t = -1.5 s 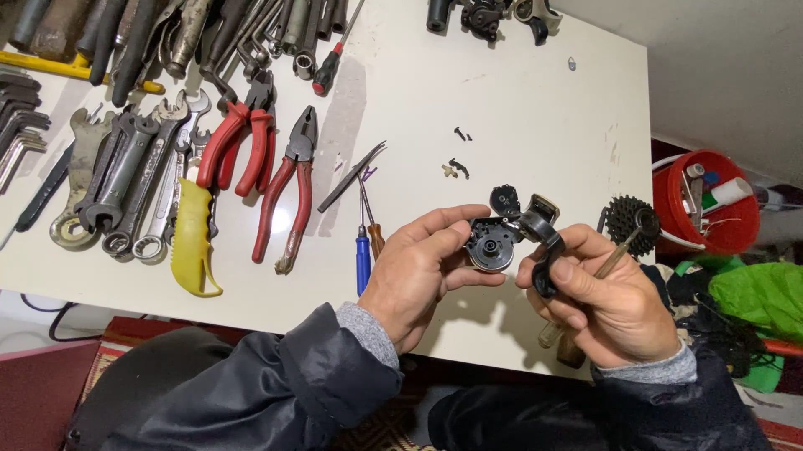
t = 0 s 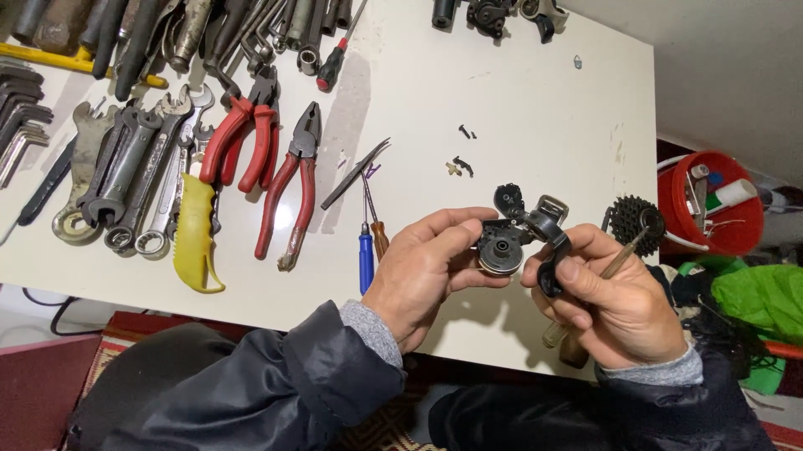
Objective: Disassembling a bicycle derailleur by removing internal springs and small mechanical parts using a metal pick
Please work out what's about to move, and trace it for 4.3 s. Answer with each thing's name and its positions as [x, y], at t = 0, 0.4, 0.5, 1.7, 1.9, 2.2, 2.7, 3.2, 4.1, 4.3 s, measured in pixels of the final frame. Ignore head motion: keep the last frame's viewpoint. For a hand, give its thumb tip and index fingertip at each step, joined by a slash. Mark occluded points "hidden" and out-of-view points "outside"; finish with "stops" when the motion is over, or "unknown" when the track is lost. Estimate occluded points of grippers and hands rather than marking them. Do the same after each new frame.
black shift lever with metal bracket: [551, 237] [550, 236] [550, 235] [548, 234] [547, 233] [546, 233] [543, 232] [528, 243] [512, 236] [510, 234]
metal pick: [622, 256] [621, 255] [621, 255] [621, 253] [620, 254] [619, 254] [617, 253] [609, 264] [596, 276] [593, 273]
right hand: [565, 266]/[557, 248] [563, 266]/[553, 245] [564, 266]/[553, 247] [564, 266]/[553, 249] [565, 262]/[549, 250] [560, 259]/[547, 253] [558, 260]/[548, 258] [540, 270]/[534, 266] [521, 278]/[521, 263] [516, 277]/[516, 263]

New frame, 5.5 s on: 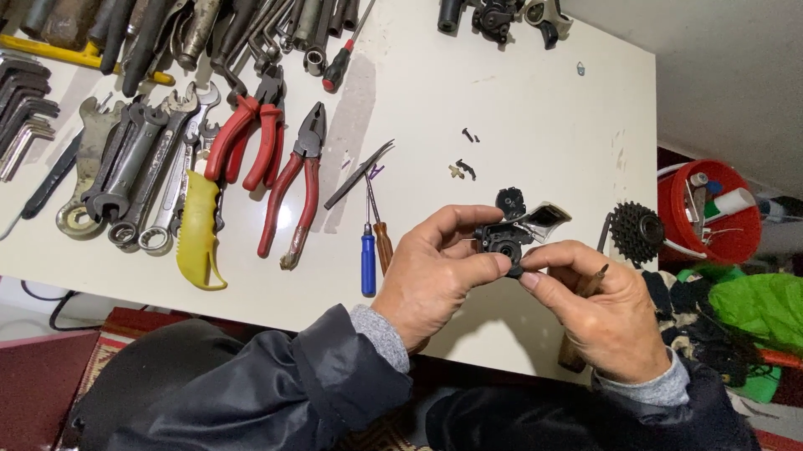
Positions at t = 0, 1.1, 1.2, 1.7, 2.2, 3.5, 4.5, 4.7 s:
black shifter body with round ratchet: [492, 239] [491, 246] [491, 247] [492, 246] [502, 248] [486, 244] [479, 253] [479, 253]
black shift lever with metal bracket: [517, 243] [513, 236] [512, 235] [511, 237] [520, 242] [504, 244] [502, 250] [501, 250]
left hand: [505, 263]/[501, 220] [479, 229]/[491, 214] [481, 229]/[490, 213] [485, 233]/[493, 213] [495, 235]/[499, 217] [484, 246]/[490, 223] [485, 262]/[487, 230] [486, 262]/[487, 231]
right hand: [526, 278]/[522, 268] [529, 271]/[530, 260] [527, 272]/[528, 261] [523, 274]/[522, 254] [533, 279]/[530, 230] [512, 285]/[510, 239] [518, 283]/[523, 232] [519, 283]/[521, 236]

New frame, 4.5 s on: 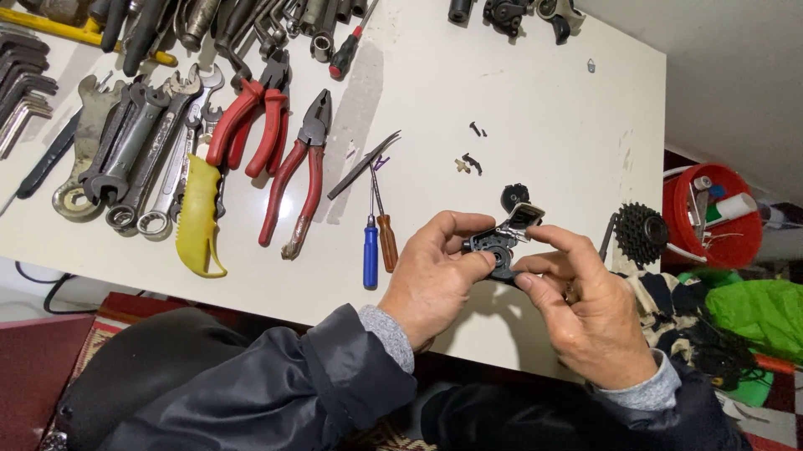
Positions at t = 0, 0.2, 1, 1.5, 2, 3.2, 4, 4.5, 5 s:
black shifter body with round ratchet: [486, 249] [486, 250] [488, 255] [488, 252] [489, 252] [498, 259] [507, 253] [504, 245] [502, 246]
black shift lever with metal bracket: [508, 247] [508, 247] [511, 252] [511, 250] [514, 251] [516, 246] [524, 239] [529, 234] [522, 234]
metal pick: hidden hidden hidden [584, 277] [587, 277] [591, 272] stops
left hand: [491, 258]/[493, 226] [493, 258]/[494, 227] [495, 267]/[497, 235] [494, 260]/[502, 228] [496, 263]/[503, 231] [486, 235]/[508, 218] [495, 228]/[511, 209] [492, 223]/[504, 205] [495, 223]/[501, 208]
right hand: [524, 281]/[530, 229] [525, 281]/[529, 233] [529, 275]/[540, 235] [527, 277]/[523, 263] [529, 276]/[531, 270] [533, 273]/[523, 264] [543, 265]/[535, 257] [546, 265]/[538, 267] [539, 264]/[533, 269]

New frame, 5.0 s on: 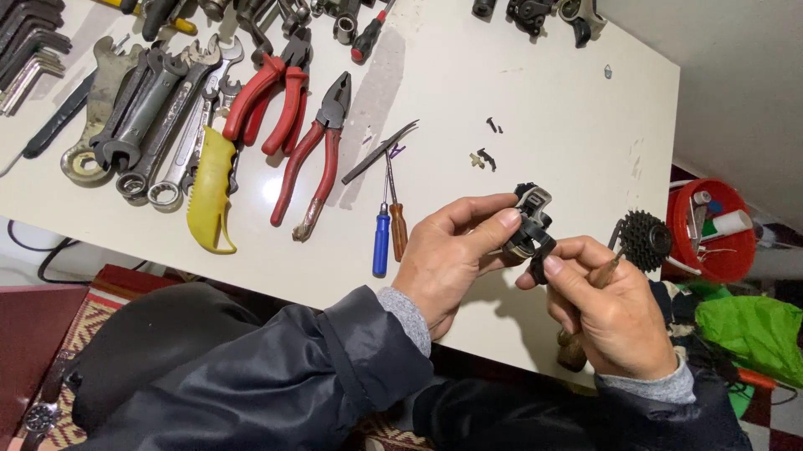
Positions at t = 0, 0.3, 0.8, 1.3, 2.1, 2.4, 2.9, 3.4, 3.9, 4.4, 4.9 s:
black shifter body with round ratchet: [518, 239] [518, 237] [518, 231] [511, 232] [492, 237] [495, 242] [497, 250] [504, 267] [510, 283] [502, 266] [506, 267]
black shift lever with metal bracket: [534, 231] [532, 231] [531, 225] [524, 226] [506, 238] [510, 241] [513, 249] [523, 265] [533, 283] [522, 263] [525, 267]
metal pick: [607, 271] [601, 275] [591, 288] hidden hidden [583, 272] [584, 280] [598, 280] [602, 278] [593, 276] [596, 273]
left hand: [514, 216]/[518, 202] [516, 216]/[517, 201] [513, 222]/[511, 200] [504, 225]/[503, 203] [499, 235]/[490, 215] [505, 239]/[495, 214] [505, 249]/[506, 223] [516, 265]/[518, 237] [520, 288]/[536, 268] [517, 262]/[518, 238] [518, 266]/[522, 241]
right hand: [550, 261]/[544, 265] [544, 263]/[532, 257] [539, 264]/[539, 247] [538, 264]/[534, 254] [527, 273]/[523, 259] [523, 271]/[525, 243] [526, 283]/[517, 251] [536, 290]/[530, 274] [540, 299]/[558, 291] [532, 289]/[534, 278] [533, 293]/[539, 283]

